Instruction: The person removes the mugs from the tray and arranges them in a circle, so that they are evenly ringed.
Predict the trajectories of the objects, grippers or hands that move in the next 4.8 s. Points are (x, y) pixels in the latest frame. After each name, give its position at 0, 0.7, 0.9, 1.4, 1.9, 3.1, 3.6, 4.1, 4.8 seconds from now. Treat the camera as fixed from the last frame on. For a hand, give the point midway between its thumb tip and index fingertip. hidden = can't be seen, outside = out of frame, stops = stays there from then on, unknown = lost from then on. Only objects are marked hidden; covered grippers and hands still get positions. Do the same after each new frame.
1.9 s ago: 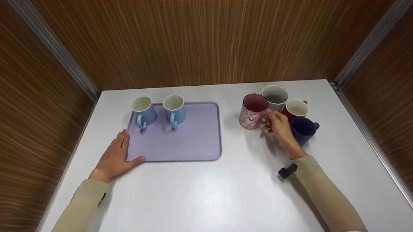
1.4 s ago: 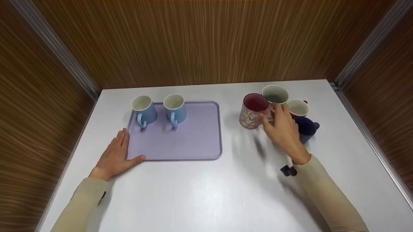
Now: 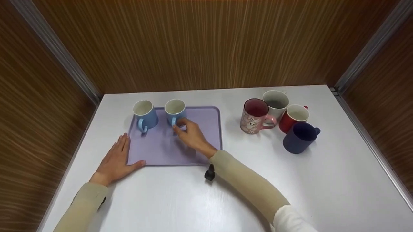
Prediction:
light blue mug: (176, 113) (176, 112) (176, 113) (179, 111) (188, 114) (230, 130) (239, 135) (249, 137) (255, 137)
right hand: (178, 124) (175, 123) (177, 124) (183, 122) (196, 125) (246, 136) (258, 141) (267, 143) (272, 141)

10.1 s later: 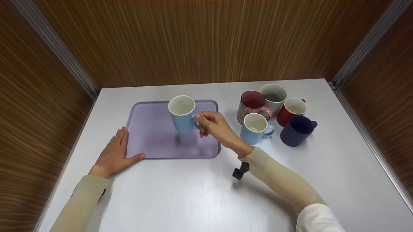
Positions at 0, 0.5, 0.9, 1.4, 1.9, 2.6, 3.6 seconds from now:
light blue mug: (183, 114) (208, 122) (226, 130) (247, 141) (264, 143) (275, 141) (276, 140)
right hand: (202, 120) (230, 127) (251, 134) (273, 145) (290, 148) (298, 147) (297, 146)

